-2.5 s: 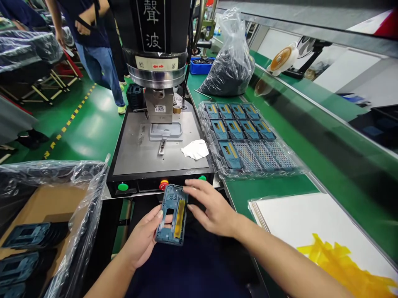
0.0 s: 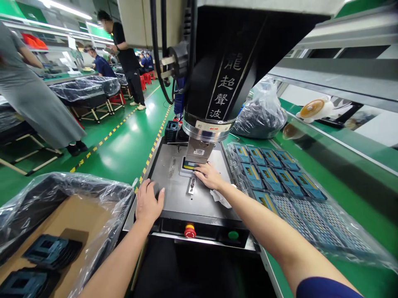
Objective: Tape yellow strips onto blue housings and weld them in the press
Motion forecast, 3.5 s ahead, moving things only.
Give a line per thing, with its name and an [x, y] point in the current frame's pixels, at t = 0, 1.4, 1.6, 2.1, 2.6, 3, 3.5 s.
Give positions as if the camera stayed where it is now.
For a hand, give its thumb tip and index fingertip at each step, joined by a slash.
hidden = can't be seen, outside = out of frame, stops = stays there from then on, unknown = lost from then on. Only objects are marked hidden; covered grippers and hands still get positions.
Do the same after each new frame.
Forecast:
blue housing with yellow strip: [193, 166] [200, 170] [200, 170] [200, 170] [196, 167] [195, 166] [199, 222]
left hand: [162, 190]/[155, 182] [158, 215]/[149, 198] [163, 194]/[154, 179] [164, 193]/[156, 183] [164, 192]/[157, 183] [164, 192]/[157, 183] [165, 202]/[161, 190]
right hand: [195, 171]/[193, 168] [234, 254]/[245, 234] [240, 236]/[247, 217] [212, 185]/[215, 175] [197, 173]/[202, 165] [196, 170]/[197, 172] [203, 211]/[209, 219]

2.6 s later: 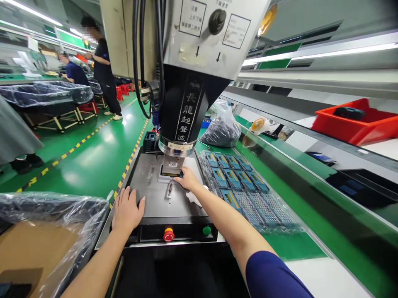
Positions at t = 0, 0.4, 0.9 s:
blue housing with yellow strip: [172, 172] [172, 172] [174, 215]
right hand: [174, 178]/[178, 171] [173, 175]/[174, 177] [179, 208]/[184, 216]

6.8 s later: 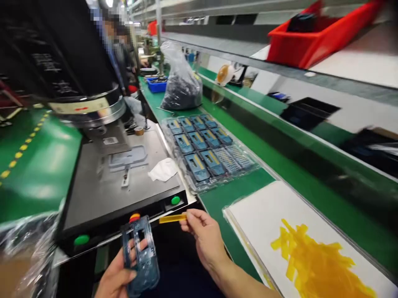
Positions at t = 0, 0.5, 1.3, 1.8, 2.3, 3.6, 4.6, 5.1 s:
blue plastic housing: [140, 256] [141, 263] [128, 262] [131, 189] [121, 157] [118, 159] [124, 159] [124, 159]
yellow strip: [172, 219] [154, 240] [123, 261] [133, 194] [123, 160] [121, 162] hidden hidden
left hand: [143, 263]/[143, 237] [127, 254]/[137, 237] [122, 260]/[130, 240] [97, 226]/[94, 214] [93, 199]/[81, 192] [88, 209]/[75, 199] [94, 218]/[70, 204] [99, 197]/[87, 191]
right hand: [186, 215]/[184, 214] [170, 248]/[164, 243] [132, 297]/[128, 270] [151, 201]/[142, 177] [136, 163]/[128, 152] [129, 163]/[128, 155] [161, 208]/[163, 190] [145, 172]/[147, 160]

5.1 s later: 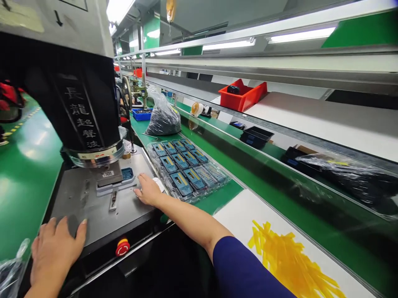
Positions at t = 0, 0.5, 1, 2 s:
blue plastic housing: [116, 178] [112, 178] [109, 173] [132, 275]
left hand: [84, 221]/[68, 217] [80, 221]/[67, 218] [80, 221]/[69, 216] [121, 262]/[124, 265]
right hand: [134, 190]/[137, 178] [118, 182]/[122, 176] [119, 176]/[119, 173] [141, 259]/[140, 254]

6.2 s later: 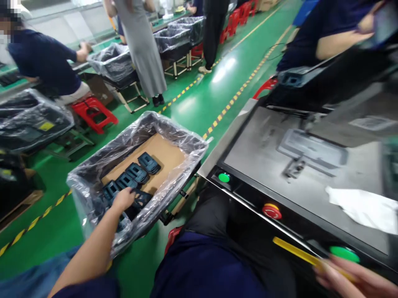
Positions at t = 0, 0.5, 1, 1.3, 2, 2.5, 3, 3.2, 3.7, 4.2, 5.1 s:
blue plastic housing: [132, 201] [244, 226] [301, 263] [295, 259] [312, 231] [326, 151] [316, 146] [315, 146] [331, 152] [331, 152] [329, 150]
yellow strip: hidden [287, 252] [292, 270] [297, 276] [312, 237] [320, 151] [313, 148] [313, 147] [329, 153] [329, 153] hidden
left hand: [136, 191]/[134, 194] [227, 209]/[225, 208] [281, 238]/[278, 237] [295, 268]/[275, 239] [289, 230]/[271, 207] [229, 197]/[217, 190] [218, 193]/[208, 186] [229, 190]/[217, 178] [249, 215]/[236, 184] [255, 202]/[251, 173] [259, 159]/[249, 147]

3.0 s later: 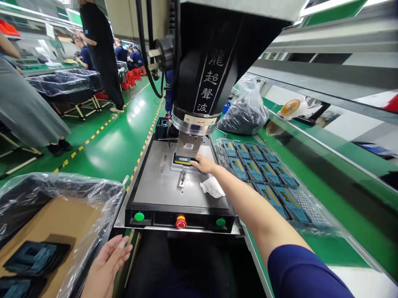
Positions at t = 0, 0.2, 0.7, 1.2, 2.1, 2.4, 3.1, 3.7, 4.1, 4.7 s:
blue plastic housing: [186, 160] [184, 160] [189, 163] [189, 163] [188, 162] [186, 160] [186, 161] [210, 240] [215, 265] [218, 264]
yellow strip: [183, 162] [182, 163] [187, 165] [187, 165] hidden hidden [182, 162] [208, 229] [215, 253] [216, 254]
left hand: [125, 241]/[123, 236] [137, 228]/[129, 220] [165, 238]/[148, 215] [161, 225]/[148, 202] [158, 183]/[151, 176] [158, 183]/[151, 176] [159, 183]/[152, 177] [169, 201]/[169, 196] [200, 238]/[195, 236] [220, 254]/[202, 228]
right hand: [191, 163]/[189, 157] [190, 163]/[191, 158] [206, 238]/[219, 223] [213, 243]/[223, 223] [194, 170]/[196, 162] [189, 167]/[192, 160] [187, 163]/[187, 166] [209, 217]/[212, 226] [216, 240]/[219, 249] [227, 252]/[228, 269]

